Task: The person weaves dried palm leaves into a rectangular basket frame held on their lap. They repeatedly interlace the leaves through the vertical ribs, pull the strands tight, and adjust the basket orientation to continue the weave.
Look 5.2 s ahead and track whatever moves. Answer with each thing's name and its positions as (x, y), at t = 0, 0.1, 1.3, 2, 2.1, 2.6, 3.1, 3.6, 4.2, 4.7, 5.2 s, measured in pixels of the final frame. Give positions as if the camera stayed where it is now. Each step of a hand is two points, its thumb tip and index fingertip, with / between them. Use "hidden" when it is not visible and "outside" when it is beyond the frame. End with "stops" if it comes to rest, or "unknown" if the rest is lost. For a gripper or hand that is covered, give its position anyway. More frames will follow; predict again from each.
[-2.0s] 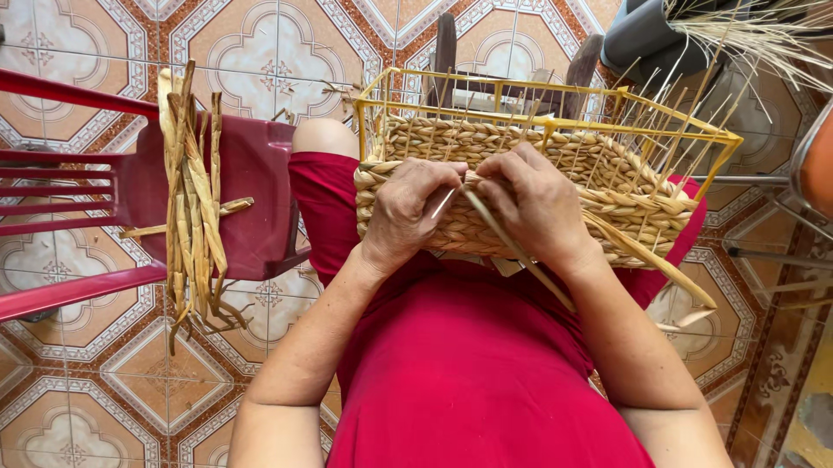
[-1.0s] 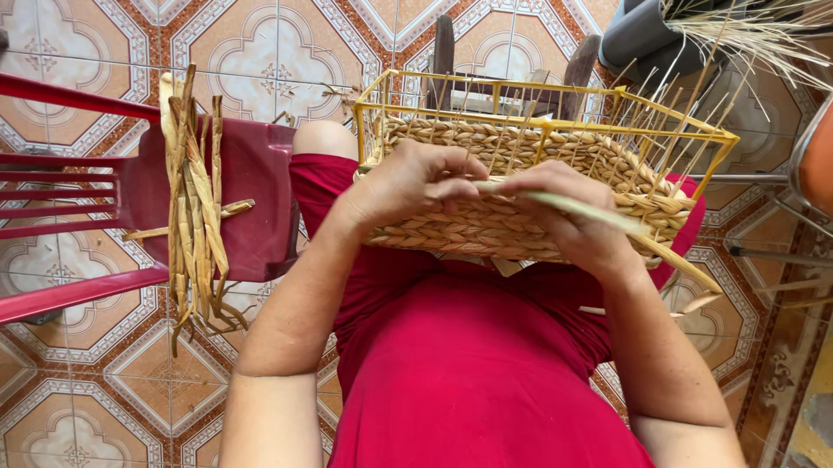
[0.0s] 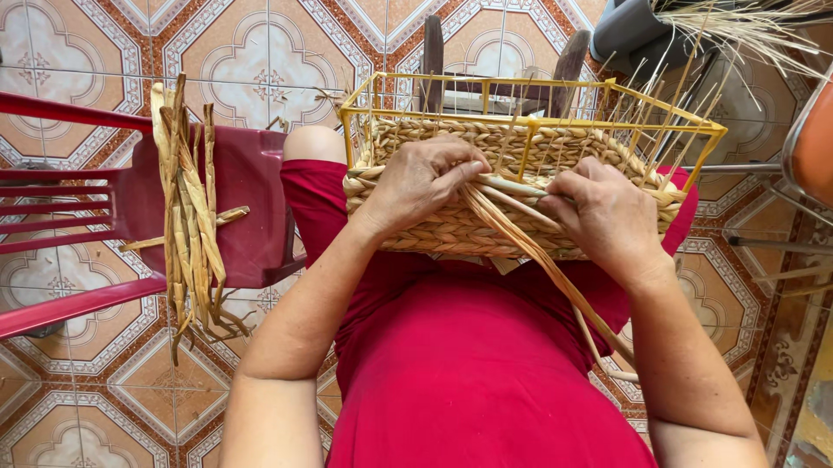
long tan dried leaf strand: (547, 266) (547, 266) (661, 184) (546, 196) (549, 196) (592, 230) (640, 268) (631, 286) (622, 290) (542, 220) (567, 247)
short pale green leaf strand: (514, 187) (515, 185) (501, 203) (533, 228) (533, 228) (540, 200) (514, 145) (518, 144) (543, 168) (565, 200) (573, 188)
left hand: (481, 166)/(486, 162) (467, 159)/(469, 151) (478, 171)/(480, 166) (486, 145)/(496, 147) (461, 135)/(471, 135) (520, 193)/(517, 176) (512, 207)/(505, 197) (510, 180)/(508, 168) (516, 176)/(513, 171) (434, 190)/(449, 161) (456, 194)/(479, 169)
right hand: (543, 201)/(555, 193) (553, 200)/(562, 184) (538, 172)/(529, 170) (563, 205)/(572, 199) (573, 202)/(590, 194) (551, 202)/(560, 194) (518, 185)/(525, 178) (534, 167)/(547, 127) (542, 180)/(548, 172) (561, 198)/(563, 188) (634, 204)/(638, 200)

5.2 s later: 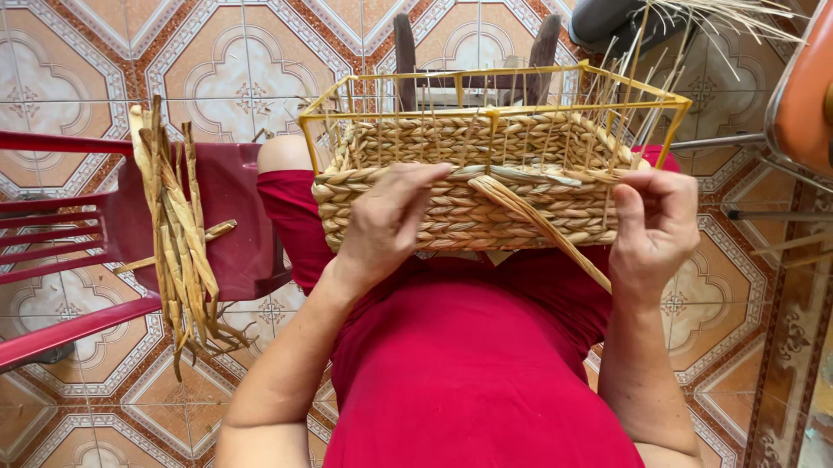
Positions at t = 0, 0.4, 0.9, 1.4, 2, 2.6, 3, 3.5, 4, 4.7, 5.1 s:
long tan dried leaf strand: (547, 231) (691, 266) (649, 162) (623, 126) (687, 184) (585, 191) (571, 183) (667, 217) (638, 278) (548, 243) (548, 243)
short pale green leaf strand: (540, 175) (540, 175) (531, 192) (525, 199) (518, 206) (532, 196) (533, 195) (549, 161) (545, 172) (543, 168) hidden
left hand: (428, 188)/(446, 161) (487, 209)/(508, 171) (503, 180)/(501, 167) (494, 181)/(495, 162) (508, 166)/(513, 154) (515, 158)/(528, 144) (512, 157)/(521, 144) (527, 171)/(519, 164) (525, 165)/(526, 156) (458, 150)/(467, 120) (191, 215)/(187, 203)
right hand: (609, 183)/(613, 178) (557, 208)/(555, 193) (551, 181)/(549, 170) (516, 163)/(501, 147) (549, 188)/(541, 178) (610, 202)/(627, 183) (596, 196)/(614, 178) (550, 173)/(551, 147) (536, 185)/(535, 179) (579, 175)/(581, 167) (654, 185)/(642, 169)

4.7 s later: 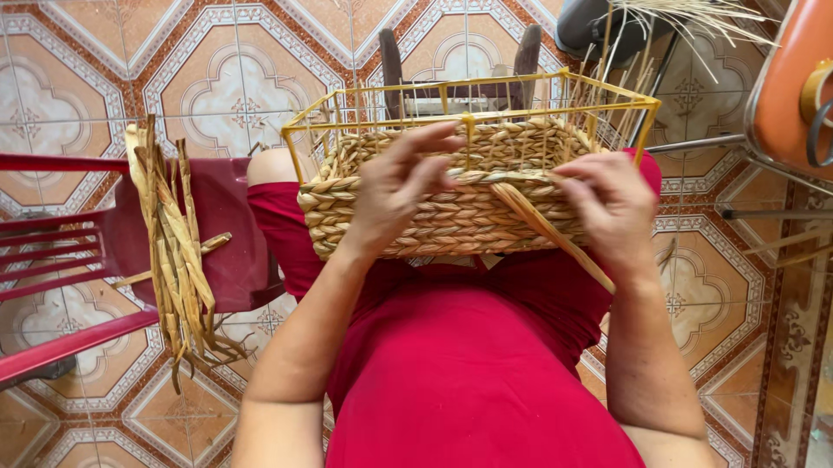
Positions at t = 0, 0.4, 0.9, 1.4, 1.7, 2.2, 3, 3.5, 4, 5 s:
rectangular woven basket with yellow wire frame: (466, 169) (486, 181) (478, 180) (482, 184) (456, 198) (448, 189) (466, 184) stops
long tan dried leaf strand: (553, 234) (553, 234) (553, 234) (553, 234) (553, 234) (553, 234) (540, 249) (533, 250) (495, 218) (664, 152)
long tan dried leaf strand: hidden hidden hidden (175, 299) (267, 215) (511, 272) (642, 245) (633, 232) (609, 226) (544, 259)
left hand: (441, 160)/(448, 131) (193, 227)/(189, 217) (199, 246)/(173, 247) (157, 234)/(160, 231) (243, 232)/(247, 220) (489, 290)/(498, 270) (495, 186)/(498, 180) (492, 208)/(488, 202) (499, 177)/(493, 164) (507, 183)/(507, 181)
right hand: (562, 181)/(563, 173) (637, 189)/(628, 174) (625, 203)/(614, 193) (622, 201)/(617, 193) (609, 217)/(602, 204) (624, 221)/(608, 219) (536, 210)/(541, 200) (506, 196)/(510, 177) (515, 245)/(524, 236) (552, 206)/(543, 200)

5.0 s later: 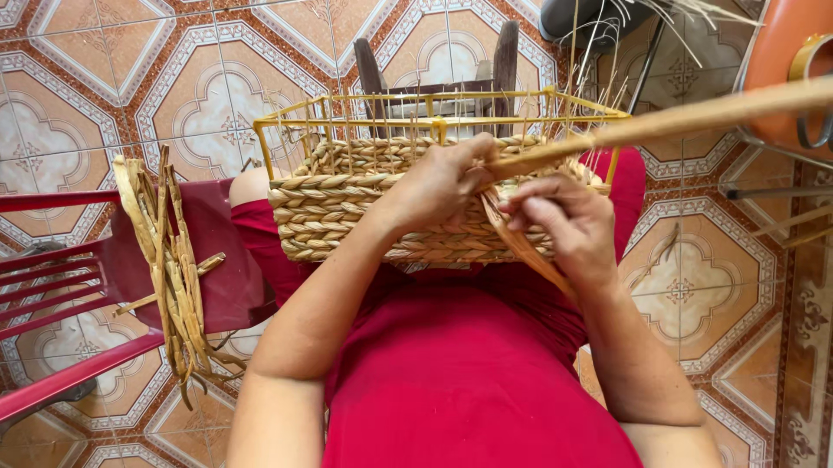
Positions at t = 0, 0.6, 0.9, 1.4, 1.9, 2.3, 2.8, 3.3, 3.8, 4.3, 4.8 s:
long tan dried leaf strand: (651, 126) (562, 190) (603, 197) (672, 172) (539, 219) (570, 254) (528, 214) (552, 167) (558, 164) (651, 88) (725, 147)
long tan dried leaf strand: (527, 250) (543, 256) (511, 209) (640, 135) (695, 130) (559, 183) (617, 186) (662, 233) (563, 189) (642, 215) (564, 241)
left hand: (486, 173)/(486, 171) (489, 160)/(492, 154) (510, 170)/(503, 155) (512, 170)/(502, 166) (505, 167)/(506, 167) (524, 177)/(525, 176) (523, 162)/(514, 144) (531, 173)/(531, 174) (529, 167)/(517, 166) (507, 187)/(529, 170) (534, 167)/(534, 165)
right hand: (530, 193)/(521, 188) (573, 196)/(591, 186) (503, 223)/(520, 202) (540, 190)/(543, 179) (565, 171)/(559, 167) (577, 196)/(593, 175) (540, 235)/(559, 220) (575, 162)/(577, 160) (590, 159)/(606, 154) (532, 172)/(545, 143) (586, 182)/(586, 175)

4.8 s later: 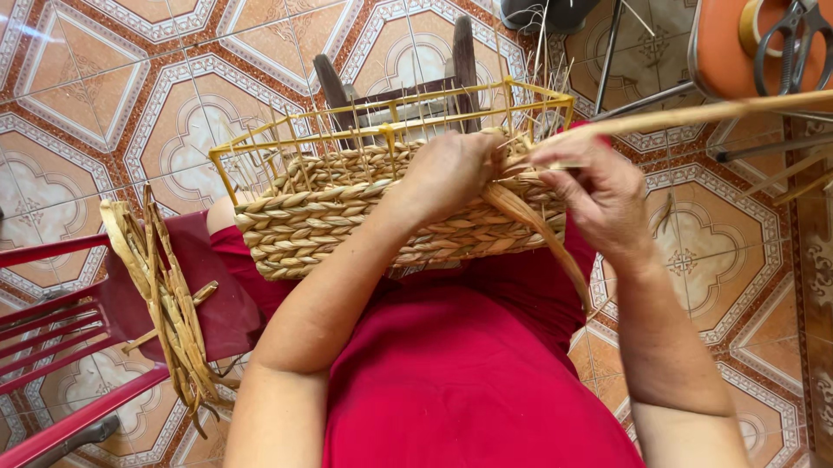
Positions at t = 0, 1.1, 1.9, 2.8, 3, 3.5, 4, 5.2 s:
long tan dried leaf strand: (677, 117) (580, 179) hidden (552, 238) (565, 249) (574, 242) (556, 226) (668, 114)
long tan dried leaf strand: (540, 231) (541, 226) (715, 211) (585, 239) (605, 243) (577, 166) (579, 175) (543, 250)
left hand: (496, 162)/(496, 160) (479, 169)/(465, 144) (511, 183)/(508, 171) (500, 154)/(503, 155) (500, 159)/(497, 160) (509, 170)/(522, 156) (484, 148)/(485, 139) (517, 159)/(517, 168)
right hand: (538, 170)/(538, 164) (600, 183)/(609, 178) (565, 190)/(567, 175) (523, 192)/(522, 183) (532, 182)/(514, 154) (574, 179)/(582, 145) (611, 173)/(624, 155) (543, 185)/(535, 168)

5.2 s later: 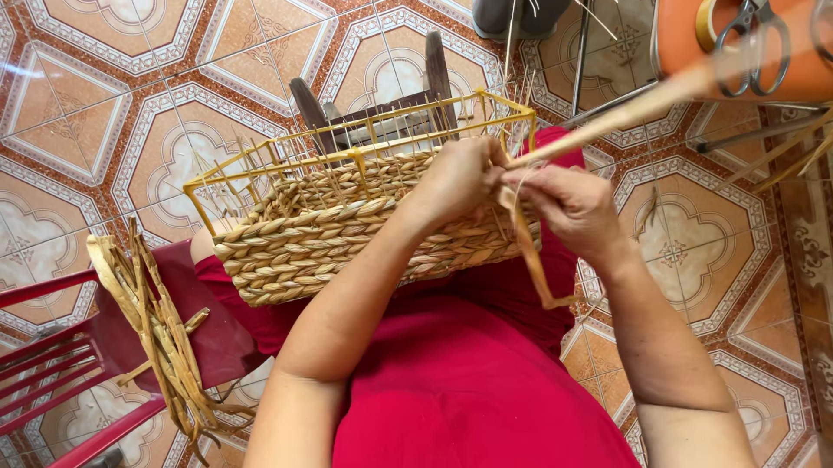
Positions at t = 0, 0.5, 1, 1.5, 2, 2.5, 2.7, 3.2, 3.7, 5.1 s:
long tan dried leaf strand: (638, 110) (548, 176) (605, 171) (661, 184) (563, 184) (555, 186) (552, 187) (546, 188) (552, 215) hidden
long tan dried leaf strand: (527, 254) (538, 238) (530, 221) (541, 158) (545, 163) (486, 74) (475, 76) (463, 70) (491, 123) (598, 147)
left hand: (496, 166)/(497, 174) (517, 167)/(520, 157) (501, 175)/(509, 138) (530, 175)/(521, 177) (533, 180)/(518, 173) (525, 167)/(514, 155) (524, 155)/(512, 139) (516, 154)/(503, 145) (517, 158)/(512, 155) (536, 168)/(537, 166)
right hand: (520, 191)/(511, 174) (557, 181)/(572, 178) (535, 234)/(547, 217) (550, 153)/(554, 155) (557, 152)/(573, 145) (535, 143)/(525, 136) (535, 136)/(533, 131) (522, 130)/(512, 126) (569, 149)/(551, 149) (549, 163)/(547, 163)

